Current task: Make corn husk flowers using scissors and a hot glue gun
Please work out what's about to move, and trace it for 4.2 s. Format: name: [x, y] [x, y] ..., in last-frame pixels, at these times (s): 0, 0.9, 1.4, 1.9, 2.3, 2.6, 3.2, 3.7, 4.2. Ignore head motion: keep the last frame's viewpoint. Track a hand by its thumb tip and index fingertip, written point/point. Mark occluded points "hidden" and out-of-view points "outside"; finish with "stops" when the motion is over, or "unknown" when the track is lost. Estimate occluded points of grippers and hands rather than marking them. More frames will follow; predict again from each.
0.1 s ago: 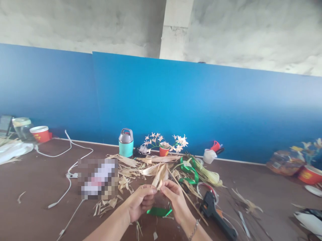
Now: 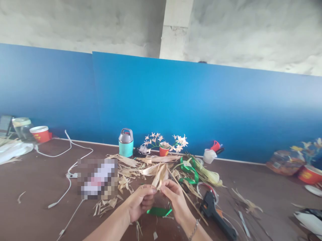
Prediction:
left hand: [157, 191]/[150, 193] [157, 192]/[150, 195] [159, 188]/[153, 194] [159, 191]/[154, 196] [160, 194]/[154, 196] [159, 192]/[154, 195] [160, 192]/[156, 196] [159, 192]/[157, 194] [162, 190]/[158, 195]

